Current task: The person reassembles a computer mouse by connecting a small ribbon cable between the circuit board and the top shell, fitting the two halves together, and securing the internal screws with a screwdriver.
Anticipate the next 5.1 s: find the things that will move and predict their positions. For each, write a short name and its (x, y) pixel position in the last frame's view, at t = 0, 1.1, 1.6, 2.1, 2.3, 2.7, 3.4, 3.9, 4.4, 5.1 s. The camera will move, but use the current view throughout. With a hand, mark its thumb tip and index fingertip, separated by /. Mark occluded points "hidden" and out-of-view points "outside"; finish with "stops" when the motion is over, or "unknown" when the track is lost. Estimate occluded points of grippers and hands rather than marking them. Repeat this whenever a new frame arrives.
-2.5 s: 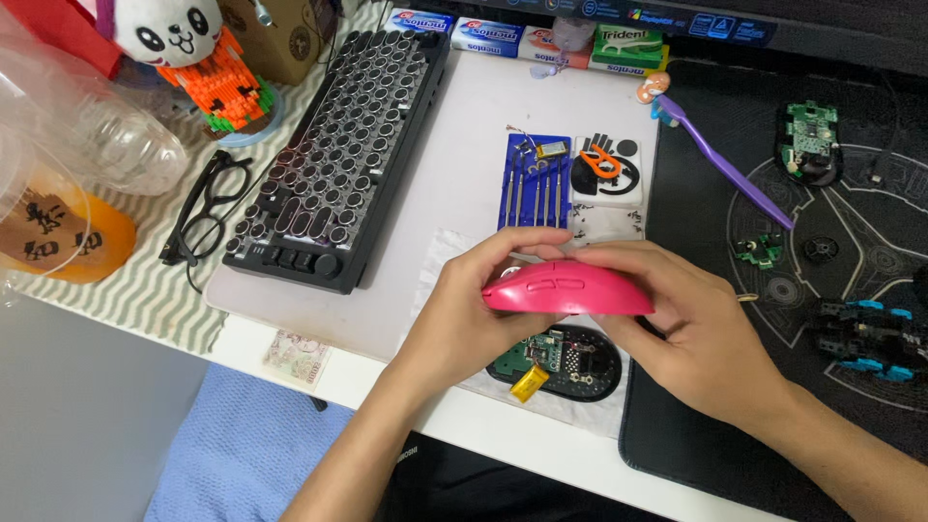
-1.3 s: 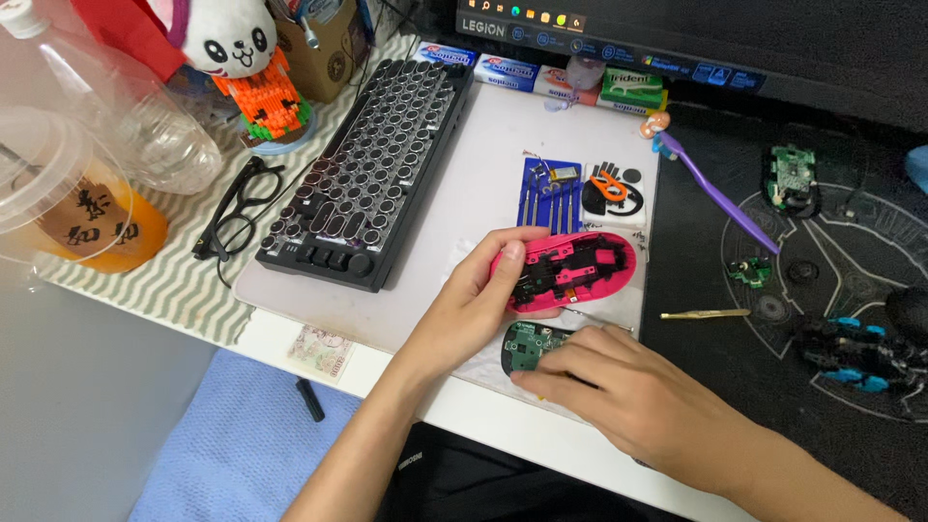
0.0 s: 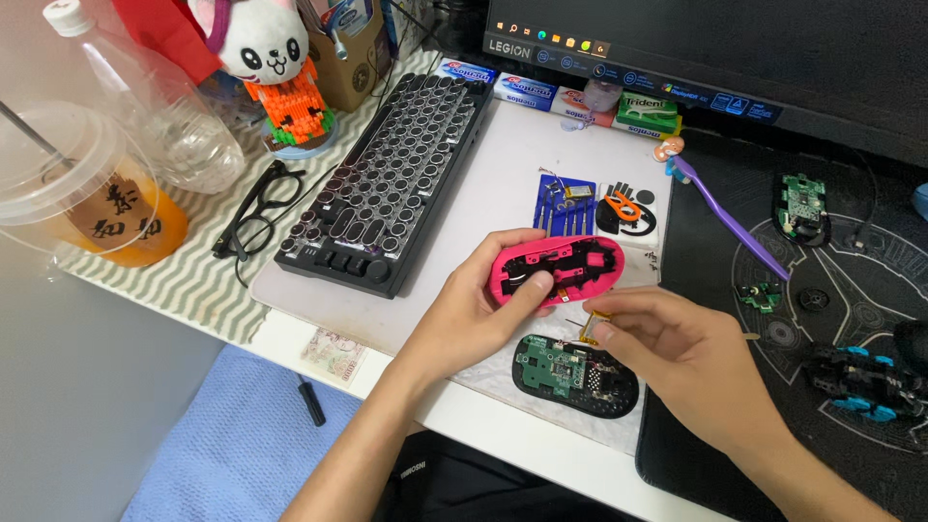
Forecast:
pink mouse top shell: (557, 273) (554, 292) (559, 299) (568, 289) (569, 287) (573, 286) (583, 291) (587, 296) (595, 301) (587, 300)
small yellow and silver battery: (594, 329) (593, 300) (587, 304) (592, 296) (592, 294) (591, 294) (595, 298) (596, 305) (600, 309) hidden
left hand: (547, 279)/(546, 241) (549, 298)/(559, 264) (547, 305)/(559, 271) (558, 296)/(571, 260) (560, 290)/(571, 256) (564, 284)/(576, 257) (573, 284)/(592, 261) (580, 289)/(596, 265) (582, 300)/(606, 275) (571, 298)/(593, 260)
right hand: (598, 334)/(587, 310) (603, 303)/(595, 293) (599, 299)/(600, 289) (606, 292)/(609, 290) (607, 288)/(609, 283) (602, 294)/(616, 286) (595, 306)/(601, 268) (601, 304)/(606, 276) (609, 306)/(617, 284) (602, 316)/(600, 273)

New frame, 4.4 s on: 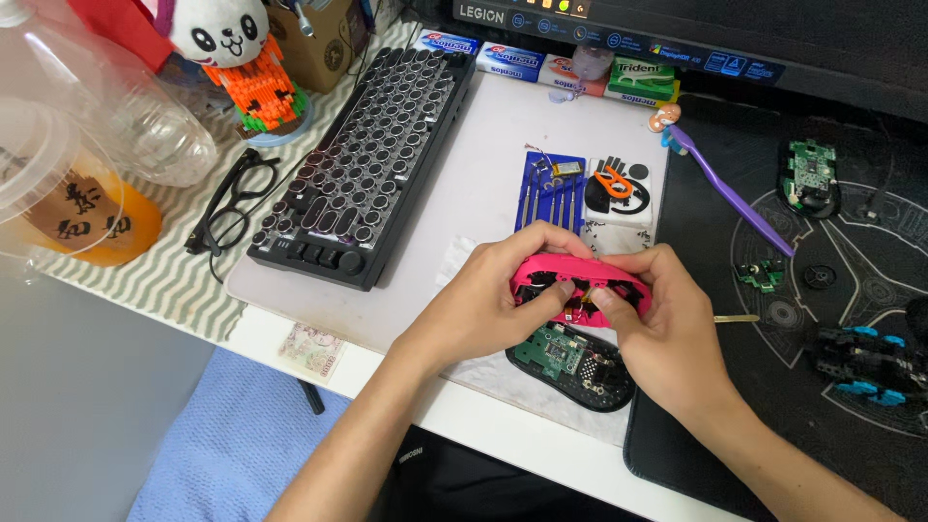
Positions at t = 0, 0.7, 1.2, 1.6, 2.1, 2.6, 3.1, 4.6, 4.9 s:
pink mouse top shell: (580, 287) (570, 287) (582, 295) (598, 307) (603, 309) (588, 312) (591, 313) (603, 287) (617, 292)
black mouse base with green circuit board: (570, 365) (570, 365) (570, 365) (572, 357) (575, 357) (576, 354) (576, 350) (593, 354) (593, 354)
metal tweezers: (734, 319) (734, 319) hidden hidden hidden hidden hidden (700, 334) (661, 369)
left hand: (562, 288)/(587, 261) (551, 287)/(574, 245) (553, 371)/(534, 225) (558, 401)/(527, 231) (576, 401)/(544, 241) (574, 392)/(523, 247) (572, 391)/(539, 255) (584, 305)/(602, 251) (592, 314)/(606, 258)
right hand: (598, 291)/(606, 268) (587, 303)/(585, 258) (618, 318)/(597, 271) (625, 334)/(618, 288) (628, 342)/(626, 289) (635, 332)/(602, 284) (630, 331)/(610, 285) (717, 354)/(705, 343) (672, 379)/(655, 371)

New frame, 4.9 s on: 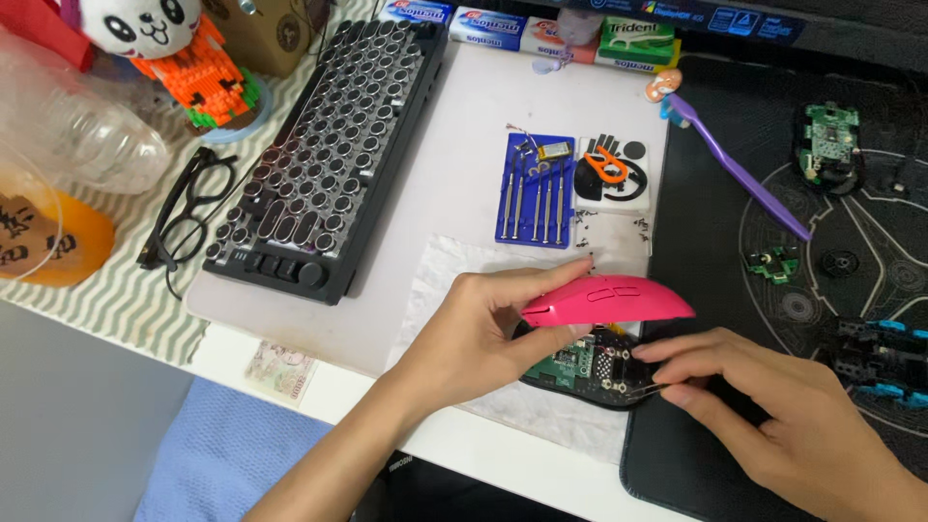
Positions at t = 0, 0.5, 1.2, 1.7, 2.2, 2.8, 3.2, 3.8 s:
pink mouse top shell: (608, 302) (598, 294) (566, 245) (584, 243) (573, 247) (605, 281) (598, 293) (600, 298)
metal tweezers: (660, 387) (675, 368) (662, 321) (681, 318) (708, 337) (698, 341) (680, 349) (687, 367)
left hand: (580, 328)/(595, 261) (572, 316)/(587, 260) (539, 264)/(543, 216) (555, 249)/(563, 209) (551, 272)/(540, 205) (570, 298)/(578, 247) (586, 324)/(571, 258) (588, 340)/(571, 261)
right hand: (674, 392)/(654, 381) (684, 377)/(660, 363) (618, 328)/(599, 291) (625, 316)/(617, 287) (708, 353)/(672, 333) (684, 351)/(674, 336) (663, 347)/(649, 335) (675, 373)/(668, 355)

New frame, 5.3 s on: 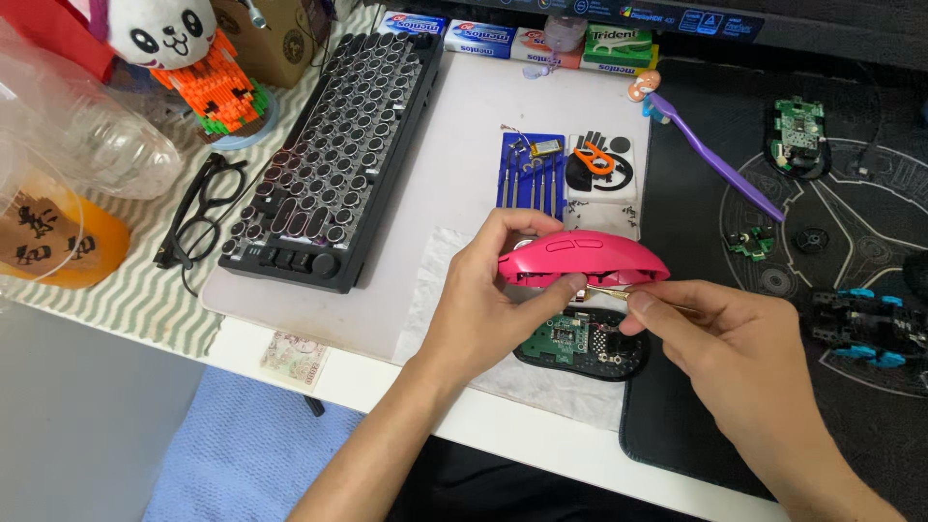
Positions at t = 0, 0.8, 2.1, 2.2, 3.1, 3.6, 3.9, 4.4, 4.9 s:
pink mouse top shell: (583, 260) (577, 269) (581, 221) (584, 223) (573, 208) (581, 213) (586, 221) stops
black mouse base with green circuit board: (581, 342) (581, 342) (580, 335) (579, 334) (585, 343) (588, 303) (592, 300) stops
metal tweezers: (645, 299) (637, 305) (745, 326) (745, 326) hidden hidden hidden hidden hidden
left hand: (578, 280)/(557, 230) (574, 297)/(575, 239) (579, 251)/(576, 197) (574, 254)/(577, 199) (573, 242)/(568, 185) (582, 250)/(576, 191) (577, 261)/(579, 195) (582, 252)/(575, 185) (586, 250)/(577, 184)
right hand: (637, 298)/(622, 298) (629, 308)/(615, 326) (588, 375)/(580, 308) (589, 368)/(583, 310) (624, 403)/(625, 333) (640, 335)/(663, 274) (643, 337)/(695, 275) (649, 337)/(716, 288) (653, 329)/(726, 292)

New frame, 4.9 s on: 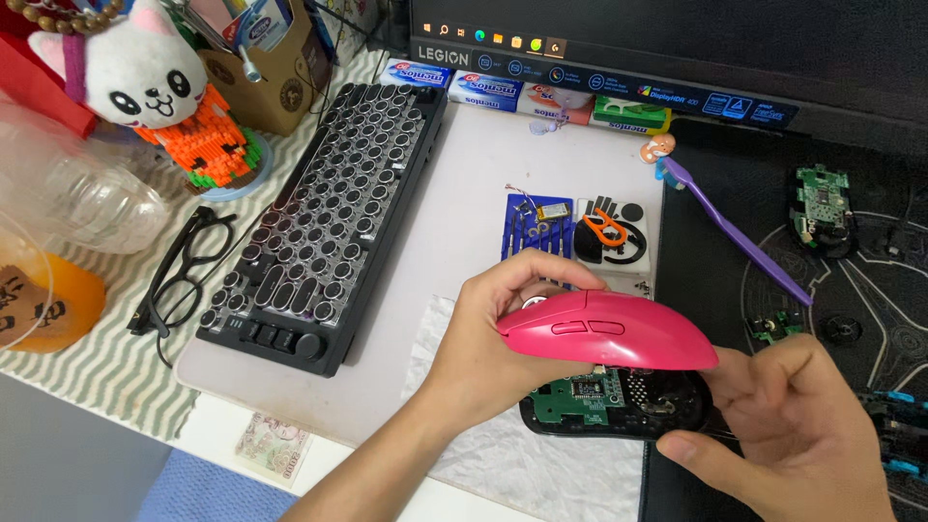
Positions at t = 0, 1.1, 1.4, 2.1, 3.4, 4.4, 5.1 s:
left hand: (604, 363)/(595, 288) (626, 350)/(598, 282) (624, 350)/(597, 285) (625, 356)/(606, 292) (612, 366)/(605, 294) (597, 346)/(604, 279) (580, 295)/(605, 281)
right hand: (676, 441)/(760, 409) (676, 425)/(759, 429) (676, 421)/(765, 437) (680, 427)/(770, 445) (685, 424)/(770, 449) (679, 438)/(763, 456) (662, 442)/(706, 442)

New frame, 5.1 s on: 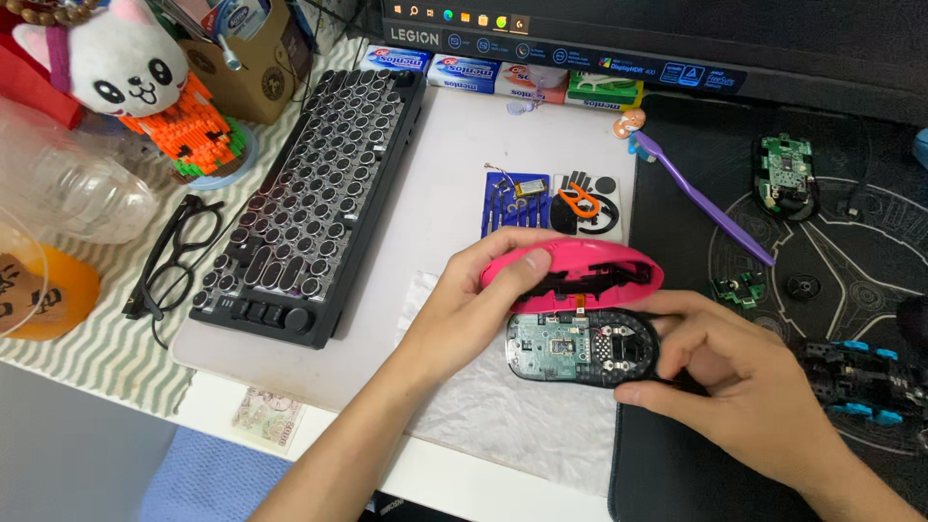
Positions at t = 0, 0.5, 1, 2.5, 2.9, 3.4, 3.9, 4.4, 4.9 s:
pink mouse top shell: (571, 276) (579, 301) (583, 300) (574, 302) (577, 298) (577, 294) (572, 297) (569, 293) (567, 287)
black mouse base with green circuit board: (581, 347) (587, 371) (592, 376) stops
small yellow and silver battery: hidden hidden hidden (534, 381) (523, 370) (558, 370) (601, 371) (597, 308) (613, 314)
left hand: (544, 255)/(569, 243) (569, 296)/(579, 265) (574, 282)/(584, 273) (557, 263)/(580, 278) (554, 260)/(584, 274) (550, 251)/(562, 293) (547, 257)/(579, 262) (556, 273)/(572, 257) (557, 268)/(564, 255)
right hand: (626, 391)/(665, 388) (642, 405)/(665, 351) (587, 394)/(597, 384) (561, 387)/(528, 363) (560, 374)/(524, 347) (548, 356)/(551, 376) (595, 392)/(575, 371) (608, 313)/(594, 296) (618, 317)/(591, 293)

